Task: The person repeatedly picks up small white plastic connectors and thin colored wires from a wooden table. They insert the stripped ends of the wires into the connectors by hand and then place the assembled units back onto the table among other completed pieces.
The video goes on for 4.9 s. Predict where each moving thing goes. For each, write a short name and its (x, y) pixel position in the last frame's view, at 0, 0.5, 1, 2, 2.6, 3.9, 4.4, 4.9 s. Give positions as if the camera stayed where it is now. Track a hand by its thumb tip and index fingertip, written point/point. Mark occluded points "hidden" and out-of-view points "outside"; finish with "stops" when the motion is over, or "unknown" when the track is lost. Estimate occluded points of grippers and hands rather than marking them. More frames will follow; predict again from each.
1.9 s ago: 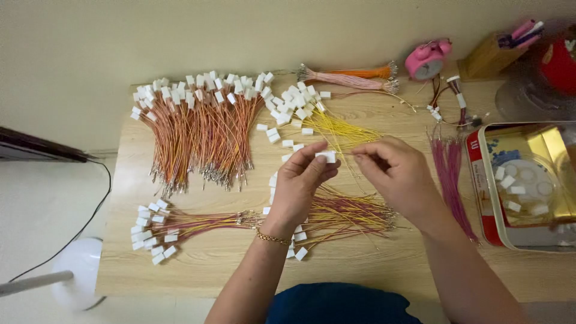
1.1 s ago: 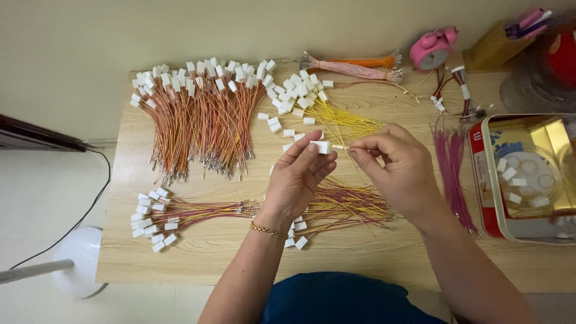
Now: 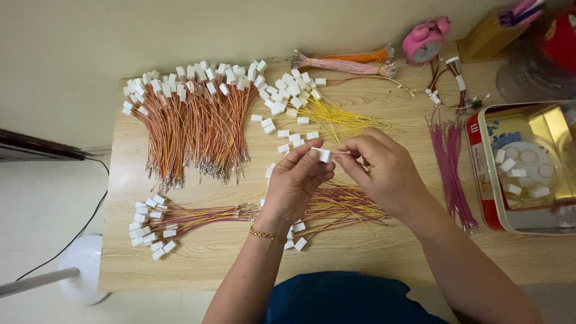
white connector with yellow wire: hidden hidden hidden hidden hidden (319, 135) (319, 143) (318, 147)
thin purple wire: hidden hidden hidden hidden hidden (482, 152) (474, 143) (362, 146)
left hand: (312, 153)/(318, 140) (318, 158)/(321, 147) (318, 158)/(321, 149) (281, 117)/(281, 109) (292, 94)/(291, 85) (310, 135)/(313, 126) (309, 142)/(312, 133) (306, 143)/(314, 134)
right hand: (343, 154)/(344, 153) (338, 158)/(344, 163) (334, 160)/(338, 162) (383, 158)/(379, 156) (446, 147)/(445, 143) (480, 121)/(482, 120) (475, 111)/(474, 106) (353, 142)/(357, 147)

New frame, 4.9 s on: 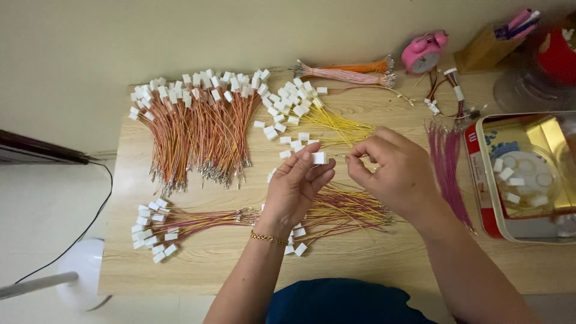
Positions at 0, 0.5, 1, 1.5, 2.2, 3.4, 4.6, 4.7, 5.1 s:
white connector with yellow wire: (319, 158) (321, 163) (322, 166) (323, 167) (323, 170) (328, 173) hidden hidden hidden
thin purple wire: (362, 159) (353, 165) (354, 169) (353, 170) (350, 173) (355, 173) hidden hidden hidden
left hand: (307, 155)/(315, 146) (309, 159)/(316, 150) (311, 161)/(319, 153) (314, 163)/(318, 154) (316, 166)/(319, 158) (320, 170)/(322, 162) (286, 158)/(285, 153) (294, 149)/(294, 144) (310, 110)/(312, 103)
right hand: (354, 155)/(357, 160) (344, 159)/(347, 165) (339, 166)/(341, 165) (340, 167)/(343, 171) (337, 170)/(338, 173) (341, 177)/(338, 174) (372, 173)/(370, 169) (381, 165)/(377, 162) (404, 163)/(401, 160)

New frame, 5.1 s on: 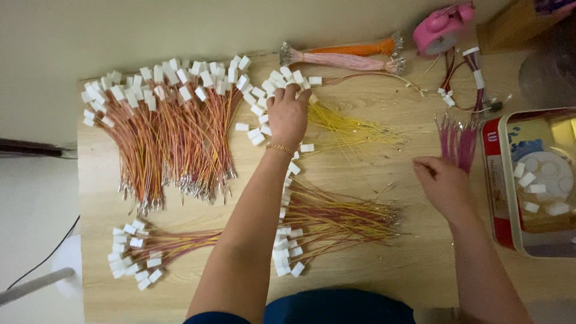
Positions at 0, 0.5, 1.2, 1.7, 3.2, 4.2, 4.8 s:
white connector with yellow wire: hidden hidden hidden (306, 151) (305, 197) (316, 200) (314, 201)
thin purple wire: hidden hidden hidden hidden (354, 214) (360, 217) (378, 214)
left hand: (306, 103)/(309, 94) (312, 97)/(306, 94) (317, 110)/(318, 99) (313, 163)/(308, 147) (294, 200)/(299, 178) (303, 200)/(310, 181) (307, 204)/(310, 185)
right hand: (419, 173)/(416, 167) (439, 168)/(438, 163) (468, 161)/(470, 158) (449, 138)/(456, 139) (341, 214)/(345, 217) (344, 211)/(346, 219) (334, 215)/(339, 222)

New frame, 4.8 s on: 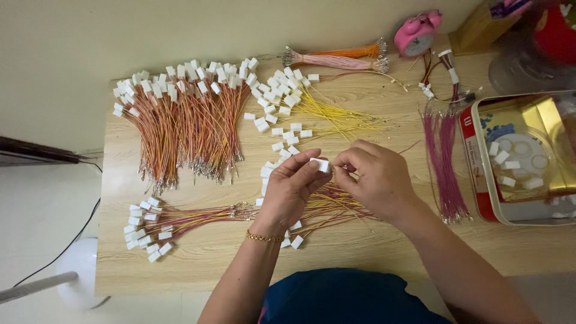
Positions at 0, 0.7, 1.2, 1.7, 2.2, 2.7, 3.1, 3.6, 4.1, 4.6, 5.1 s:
white connector with yellow wire: (320, 165) (319, 167) (320, 166) (320, 168) (320, 165) (319, 161) (319, 156) (320, 156) (316, 154) (318, 153) (322, 155)
thin purple wire: (373, 162) (353, 170) (351, 173) (349, 174) (348, 171) (348, 166) (350, 162) (350, 162) (354, 159) stops
left hand: (314, 166)/(316, 152) (313, 167)/(315, 153) (316, 166)/(316, 154) (316, 168)/(317, 156) (315, 166)/(316, 154) (314, 161)/(314, 149) (316, 155)/(317, 141) (315, 156)/(316, 143) (308, 153)/(310, 141) (311, 153)/(313, 140) (313, 155)/(316, 142)
right hand: (337, 168)/(342, 172) (336, 169)/(337, 168) (335, 169)/(336, 172) (335, 168)/(336, 172) (335, 166)/(336, 169) (337, 161)/(336, 165) (335, 157)/(337, 161) (337, 157)/(336, 161) (343, 158)/(343, 161) stops

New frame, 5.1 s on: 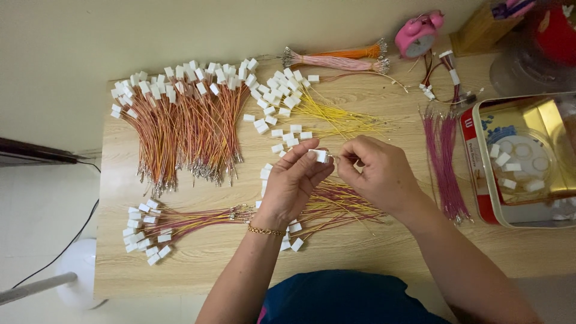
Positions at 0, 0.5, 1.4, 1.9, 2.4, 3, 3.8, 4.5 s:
white connector with yellow wire: (320, 156) (321, 158) (319, 161) (322, 156) (320, 154) (324, 153) (340, 155) (330, 165)
thin purple wire: (356, 161) (354, 162) (352, 165) (352, 162) (351, 162) (354, 165) (377, 170) (365, 163)
left hand: (310, 156)/(314, 143) (314, 158)/(317, 144) (312, 160)/(314, 147) (317, 154)/(318, 141) (315, 151)/(317, 137) (318, 150)/(322, 135) (335, 152)/(338, 135) (326, 151)/(331, 147)
right hand: (339, 158)/(344, 163) (337, 160)/(344, 162) (332, 160)/(337, 162) (334, 157)/(338, 160) (335, 158)/(334, 161) (339, 157)/(339, 161) (359, 161)/(358, 165) (349, 162)/(349, 156)

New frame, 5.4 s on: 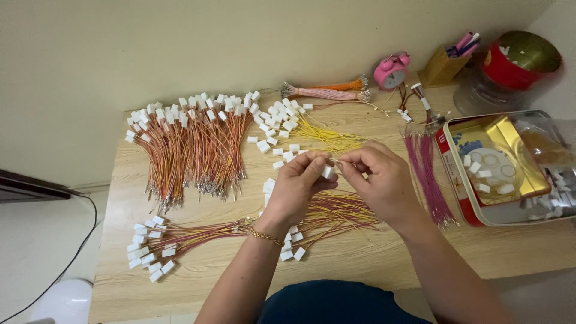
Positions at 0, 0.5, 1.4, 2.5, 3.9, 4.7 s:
thin purple wire: (355, 166) (353, 165) (351, 172) (348, 174) stops
left hand: (320, 157)/(328, 157) (316, 156)/(322, 154) (315, 152)/(321, 152) (318, 156)/(320, 158) (313, 162)/(314, 161) (310, 161)/(314, 160)
right hand: (342, 164)/(342, 162) (342, 161)/(344, 163) (349, 163)/(348, 170) (335, 168)/(336, 173) (330, 173)/(333, 175) (329, 173)/(331, 174)

